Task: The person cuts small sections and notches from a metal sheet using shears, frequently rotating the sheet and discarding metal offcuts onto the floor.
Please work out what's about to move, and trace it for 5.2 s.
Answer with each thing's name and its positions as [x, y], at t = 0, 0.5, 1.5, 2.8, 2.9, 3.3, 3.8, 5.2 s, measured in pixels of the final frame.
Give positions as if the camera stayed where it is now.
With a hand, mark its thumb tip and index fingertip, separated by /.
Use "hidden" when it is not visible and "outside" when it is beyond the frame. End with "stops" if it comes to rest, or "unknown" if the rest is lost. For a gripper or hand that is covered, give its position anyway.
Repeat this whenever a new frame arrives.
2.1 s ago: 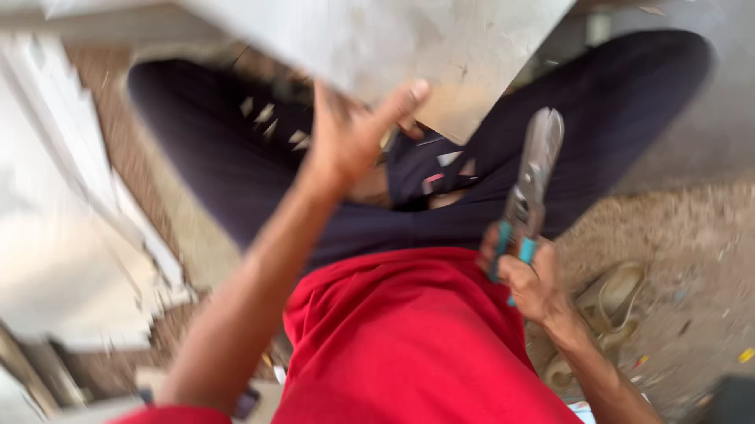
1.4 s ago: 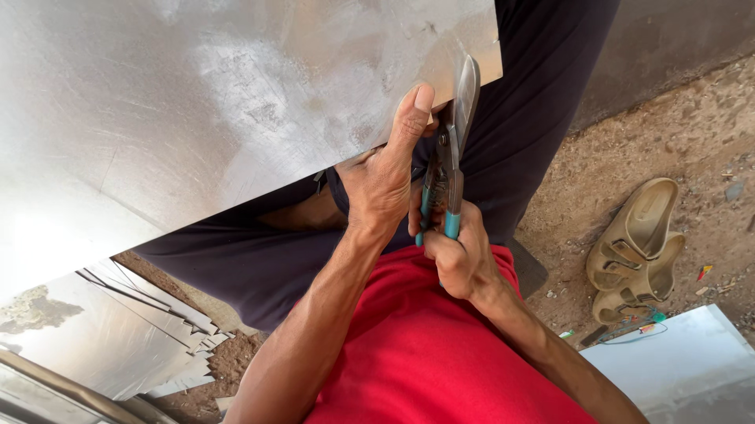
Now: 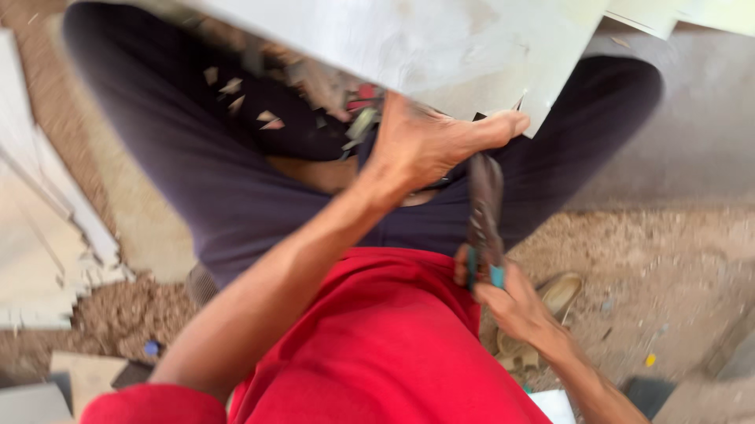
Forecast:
metal shears with teal handles: [484, 224] [488, 203] [469, 177] [344, 146] [353, 154] [350, 140] [406, 169] [463, 190]
silver metal sheet: [431, 41] [381, 39] outside outside outside outside [231, 18] [245, 34]
left hand: [517, 123]/[497, 90] [372, 125]/[378, 97] [306, 86]/[309, 57] [216, 105]/[223, 93] [215, 107]/[222, 95] [224, 118]/[230, 109] [249, 70]/[284, 111] [410, 89]/[402, 91]
right hand: [481, 287]/[460, 261] [508, 262]/[489, 232] [501, 220]/[498, 220] [374, 216]/[356, 196] [382, 220]/[363, 201] [385, 208]/[371, 198] [420, 233]/[401, 206] [444, 250]/[437, 247]

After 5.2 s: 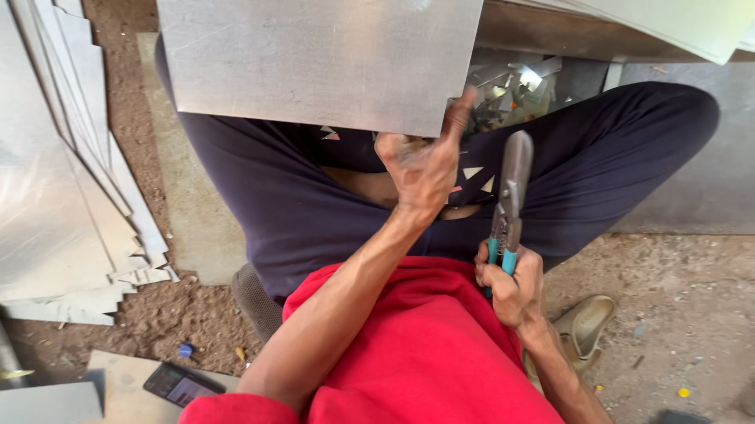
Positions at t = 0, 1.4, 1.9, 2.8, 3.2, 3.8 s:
metal shears with teal handles: [508, 206] [501, 193] [420, 157] [545, 201] [456, 198] [419, 178]
silver metal sheet: [319, 57] [436, 87] [280, 66] [401, 43] [375, 84] [470, 76]
left hand: [467, 108]/[457, 110] [511, 117]/[504, 112] [321, 143]/[283, 92] [449, 139]/[440, 121] [262, 92]/[256, 72] [356, 145]/[318, 130]
right hand: [489, 265]/[480, 262] [462, 255]/[452, 237] [461, 226]/[431, 198] [563, 263]/[547, 242] [487, 265]/[468, 240] [443, 232]/[441, 233]

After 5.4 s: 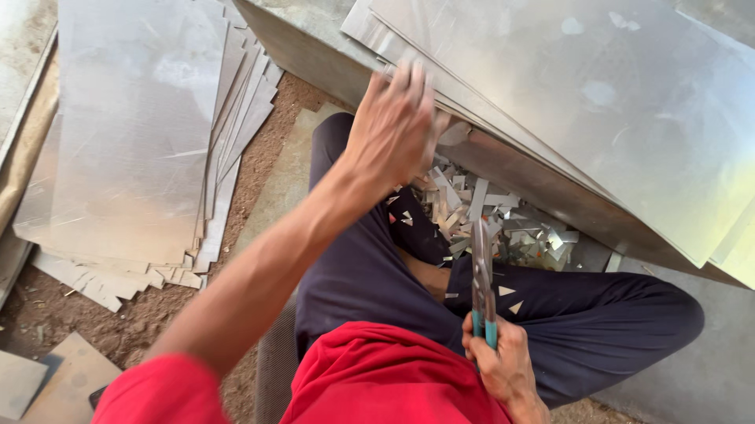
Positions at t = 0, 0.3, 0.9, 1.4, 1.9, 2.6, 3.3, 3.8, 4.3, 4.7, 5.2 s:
metal shears with teal handles: [483, 286] [475, 284] [503, 300] [478, 269] [507, 279] [503, 314] [479, 304] [542, 359] [529, 332] [522, 342] [489, 290]
silver metal sheet: [602, 100] [602, 100] [555, 137] [534, 167] [535, 174] [542, 202] [553, 232] [496, 199] [455, 200] [451, 195] [515, 189]
left hand: [442, 90]/[420, 52] [416, 22]/[414, 26] [427, 173]/[421, 165] [409, 219]/[399, 215] [421, 179]/[416, 181] [465, 222]/[468, 227] [479, 233]/[462, 247] [535, 238]/[525, 243] [544, 270]/[540, 261] [552, 257]/[545, 252] [454, 244]/[450, 239]
right hand: [475, 337]/[467, 332] [480, 331]/[477, 329] [514, 341]/[503, 333] [513, 323]/[488, 298] [541, 318]/[543, 323] [509, 381]/[490, 351] [464, 360]/[452, 351] [507, 404]/[494, 371] [502, 383]/[492, 360] [492, 389]/[479, 368] [502, 360]/[471, 318]

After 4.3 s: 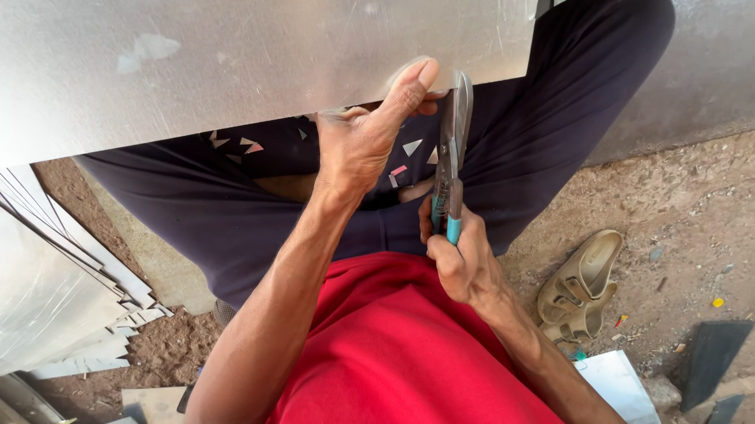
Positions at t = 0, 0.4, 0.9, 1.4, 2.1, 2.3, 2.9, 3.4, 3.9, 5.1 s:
metal shears with teal handles: [451, 165] [455, 175] [381, 146] [395, 136] [431, 173] [469, 162] [452, 144] [452, 161] [449, 141] [420, 121]
silver metal sheet: [260, 61] [253, 57] outside outside [285, 10] [257, 1] [232, 29] [240, 32] [248, 26] [310, 13]
left hand: [421, 83]/[419, 67] [409, 64]/[409, 56] [276, 140]/[275, 132] [276, 140]/[280, 133] [240, 129]/[228, 109] [272, 62]/[277, 56] [441, 91]/[433, 73] [438, 71]/[433, 57] [431, 67]/[416, 64] [307, 115]/[290, 101]
right hand: [438, 243]/[424, 221] [439, 247]/[424, 228] [427, 222]/[386, 186] [433, 201]/[429, 198] [453, 219]/[451, 214] [463, 225]/[448, 220] [427, 226]/[409, 198] [431, 235]/[412, 209] [444, 226]/[425, 192] [474, 177]/[452, 162]

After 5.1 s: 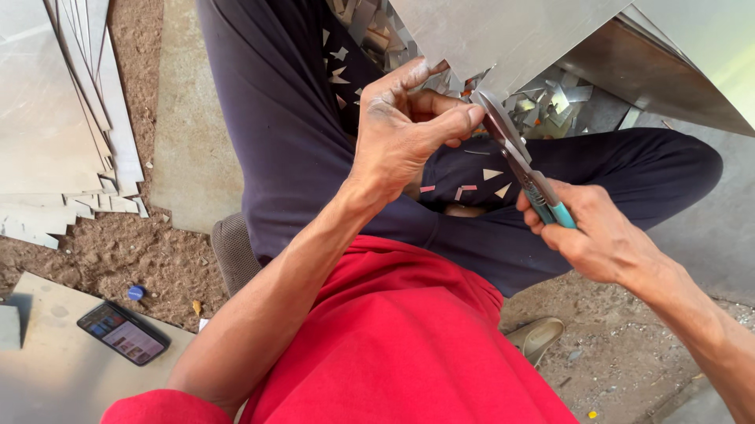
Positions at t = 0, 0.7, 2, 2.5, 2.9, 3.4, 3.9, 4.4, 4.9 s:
metal shears with teal handles: [520, 165] [512, 212] [456, 199] [497, 224] [500, 209] [512, 239] [513, 233] [517, 221] [478, 207]
silver metal sheet: [501, 33] outside [519, 57] [453, 69] [444, 68] [424, 38] [504, 80] [482, 86] [456, 20]
left hand: [474, 110]/[461, 91] [482, 103]/[481, 79] [418, 26]/[404, 81] [533, 138]/[529, 129] [528, 141]/[526, 135] [530, 147]/[524, 145] [570, 162]/[561, 153] [563, 175]/[548, 162] [401, 71]/[391, 34]
right hand: [545, 231]/[527, 210] [513, 260]/[507, 259] [463, 258]/[452, 238] [454, 272]/[452, 222] [455, 261]/[448, 251] [486, 288]/[481, 286] [468, 274]/[463, 243] [471, 262]/[464, 248] [487, 275]/[462, 233]

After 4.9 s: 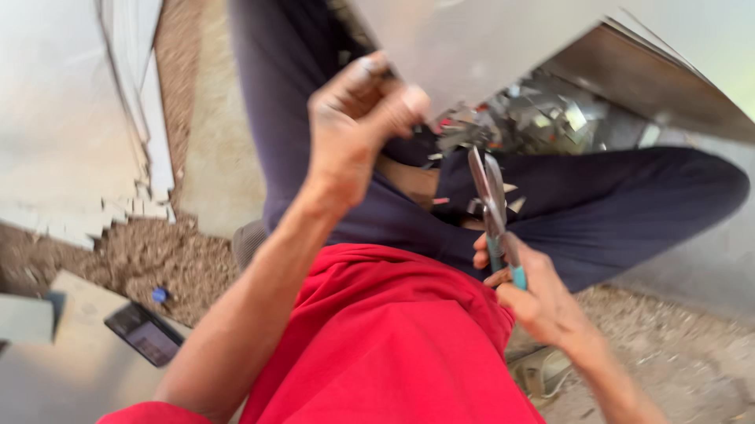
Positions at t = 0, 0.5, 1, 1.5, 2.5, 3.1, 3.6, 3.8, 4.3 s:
metal shears with teal handles: [494, 221] [495, 170] [578, 266] [491, 233] [537, 248] [291, 175] [479, 183] [480, 175] [453, 179]
silver metal sheet: [472, 41] [486, 32] [563, 77] [630, 107] outside outside outside stops
left hand: [419, 89]/[410, 55] [437, 126]/[409, 62] [534, 170]/[525, 161] [456, 116]/[460, 107] outside/[460, 21] outside outside outside outside
right hand: [503, 290]/[478, 247] [520, 242]/[499, 219] [569, 329]/[555, 300] [497, 299]/[482, 268] [512, 280]/[500, 269] [330, 239]/[331, 240] [460, 239]/[448, 229] [462, 235]/[450, 225] [454, 236]/[442, 230]

